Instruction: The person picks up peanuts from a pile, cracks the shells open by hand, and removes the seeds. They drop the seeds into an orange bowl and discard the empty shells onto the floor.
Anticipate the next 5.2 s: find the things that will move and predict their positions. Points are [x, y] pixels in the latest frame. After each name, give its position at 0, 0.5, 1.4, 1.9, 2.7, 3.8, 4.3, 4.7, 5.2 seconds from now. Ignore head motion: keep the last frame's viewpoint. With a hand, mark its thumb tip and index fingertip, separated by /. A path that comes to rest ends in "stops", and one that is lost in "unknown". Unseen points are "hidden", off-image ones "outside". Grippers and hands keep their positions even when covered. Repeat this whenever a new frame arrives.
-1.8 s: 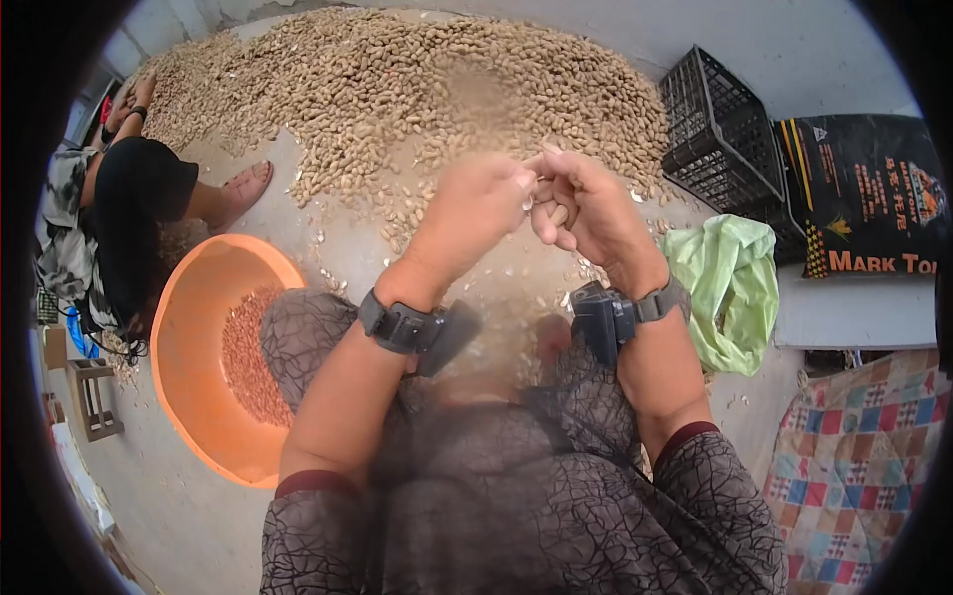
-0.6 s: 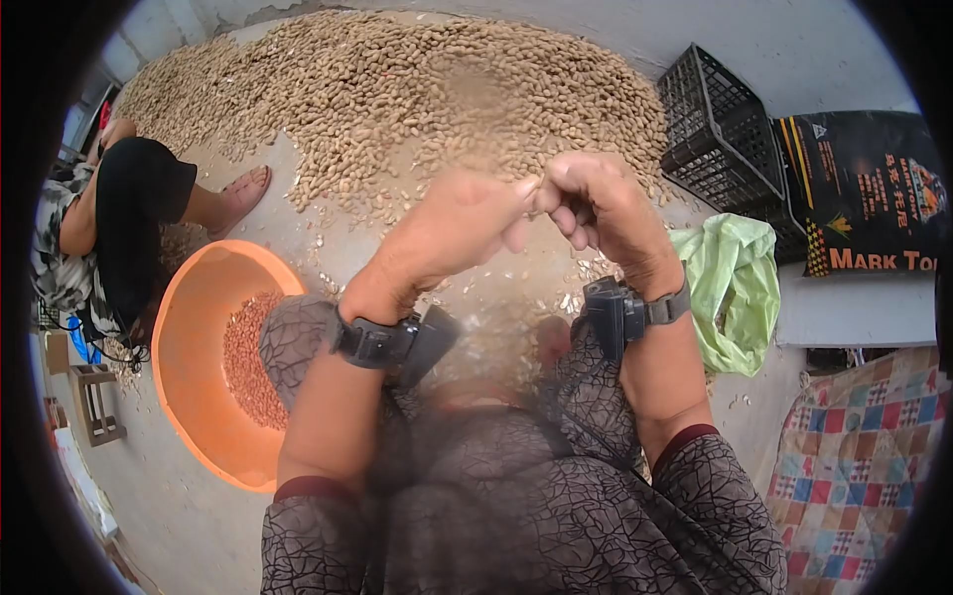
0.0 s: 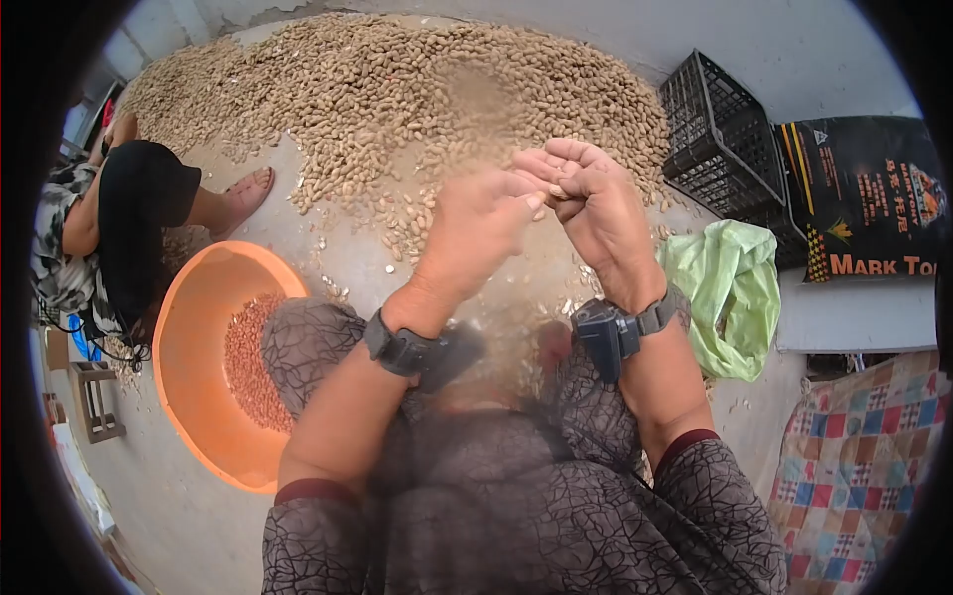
peanut pod: [552, 189] [540, 176] [537, 177] [541, 180] [553, 186] [529, 165] [537, 179] [541, 197] [522, 188]
left hand: [538, 196]/[543, 195] [526, 171]/[540, 174] [532, 171]/[557, 169] [537, 185]/[564, 174] [559, 184]/[582, 172] [525, 159]/[540, 168] [527, 183]/[537, 196] [532, 201]/[530, 208] [509, 181]/[505, 196]
right hand: [563, 184]/[547, 151] [561, 162]/[532, 134] [541, 184]/[512, 163] [531, 186]/[503, 175] [553, 166]/[514, 166] [547, 162]/[536, 176] [546, 181]/[534, 190] [548, 192]/[539, 208] [530, 191]/[526, 205]

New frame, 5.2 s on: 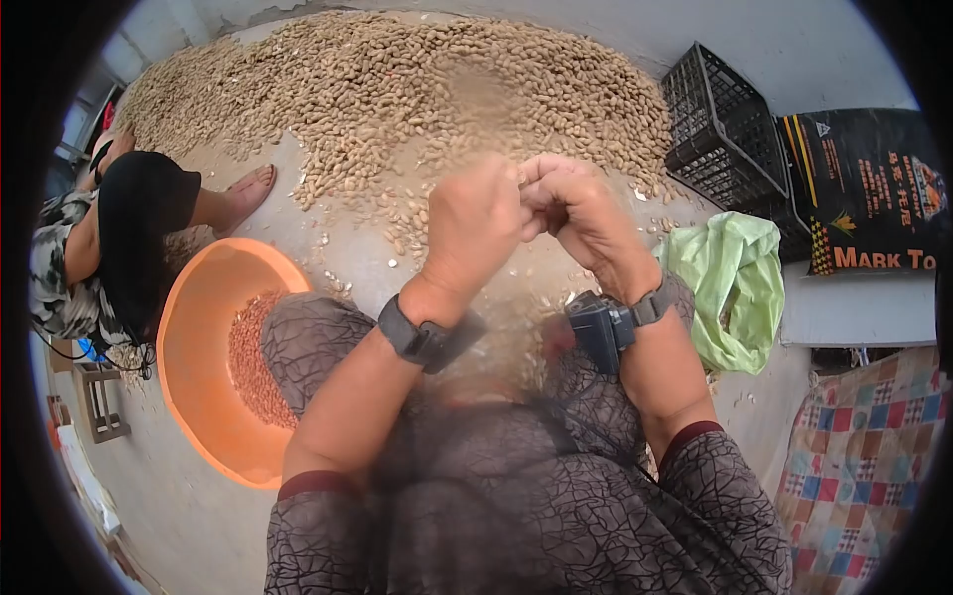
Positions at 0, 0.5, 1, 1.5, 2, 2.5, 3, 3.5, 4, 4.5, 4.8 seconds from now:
peanut pod: [521, 177] [501, 168] hidden hidden hidden hidden [489, 178] [498, 176] [516, 177] [496, 190] [526, 171]
left hand: [507, 170]/[504, 185] [492, 169]/[517, 178] [484, 170]/[505, 187] [479, 168]/[503, 177] [476, 173]/[497, 175] [477, 176]/[497, 175] [495, 179]/[502, 187] [489, 159]/[502, 176] [497, 177]/[525, 169] [492, 180]/[505, 191] [495, 171]/[518, 176]
right hand: [528, 180]/[524, 194] [505, 168]/[501, 193] [504, 175]/[496, 193] [498, 164]/[499, 193] [494, 172]/[492, 191] [493, 180]/[494, 193] [499, 182]/[500, 187] [509, 179]/[510, 180] [537, 166]/[531, 170] [510, 193]/[511, 192] [537, 168]/[536, 173]

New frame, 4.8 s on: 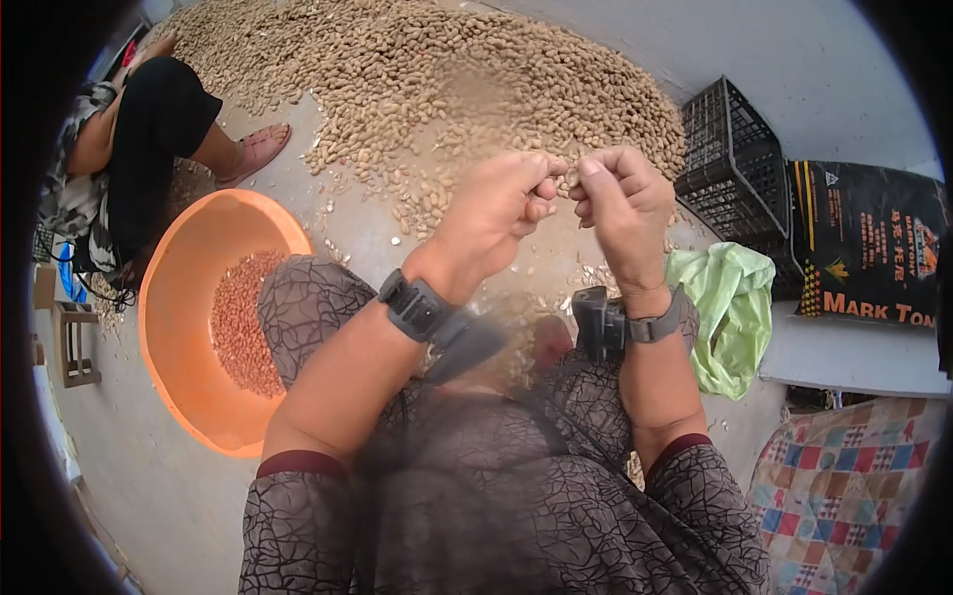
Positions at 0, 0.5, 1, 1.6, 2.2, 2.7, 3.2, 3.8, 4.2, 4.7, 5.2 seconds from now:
peanut pod: [573, 165] [559, 186] [516, 195] hidden hidden hidden hidden hidden hidden hidden hidden
handful of red peanut seeds: hidden hidden hidden [363, 194] [377, 138] [393, 140] [412, 135] [422, 129] [414, 129] [399, 149] hidden
handful of peanut pods: hidden hidden hidden hidden hidden hidden [519, 194] [502, 200] [507, 201] [515, 182] [526, 149]
left hand: [543, 159]/[563, 168] [564, 190]/[582, 179] [503, 200]/[515, 204] [390, 145]/[413, 145] [368, 111]/[393, 123] [387, 118]/[403, 125] [399, 118]/[407, 132] [403, 113]/[416, 126] [405, 109]/[415, 120] [403, 109]/[425, 114] [497, 130]/[502, 144]
right hand: [585, 164]/[582, 169] [574, 181]/[564, 187] [522, 196]/[524, 210] [530, 181]/[535, 206] [523, 221]/[537, 216] [536, 206]/[555, 203] [495, 205]/[516, 181] [488, 212]/[496, 200] [517, 185]/[510, 188] [528, 170]/[523, 166] [547, 133]/[533, 125]

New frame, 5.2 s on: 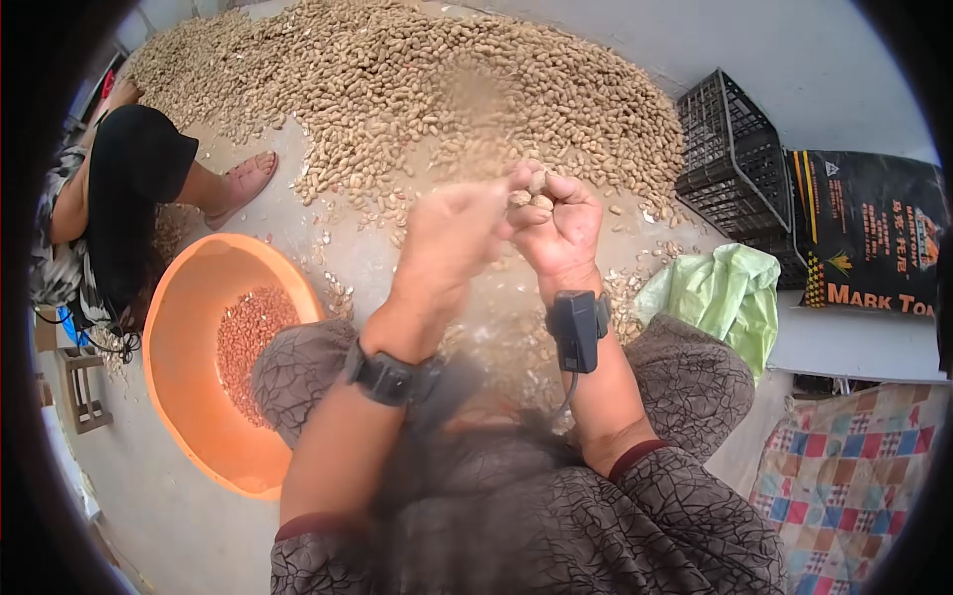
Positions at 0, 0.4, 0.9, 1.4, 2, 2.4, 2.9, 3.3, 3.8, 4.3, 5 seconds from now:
handful of peanut pods: [535, 195] [588, 218] hidden hidden hidden hidden hidden hidden hidden hidden hidden
peanut pod: [520, 198] [562, 206] [594, 237] [625, 251] [630, 250] [635, 238] [623, 224] [610, 226] [611, 224] [609, 220] [621, 253]
left hand: [505, 188]/[510, 200] [534, 202]/[548, 214] [568, 224]/[598, 238] [622, 255]/[634, 272] [634, 249]/[639, 276] [634, 234]/[641, 277] [620, 224]/[638, 225] [605, 222]/[618, 219] [607, 213]/[625, 212] [592, 206]/[615, 205] [598, 206]/[617, 241]
right hand: [556, 176]/[541, 169] [608, 192]/[595, 189] [608, 253]/[587, 228] [631, 257]/[612, 238] [645, 255]/[625, 277] [647, 239]/[626, 266] [642, 230]/[626, 248] [626, 226]/[610, 242] [625, 226]/[609, 239] [628, 224]/[613, 221] [631, 250]/[630, 247]

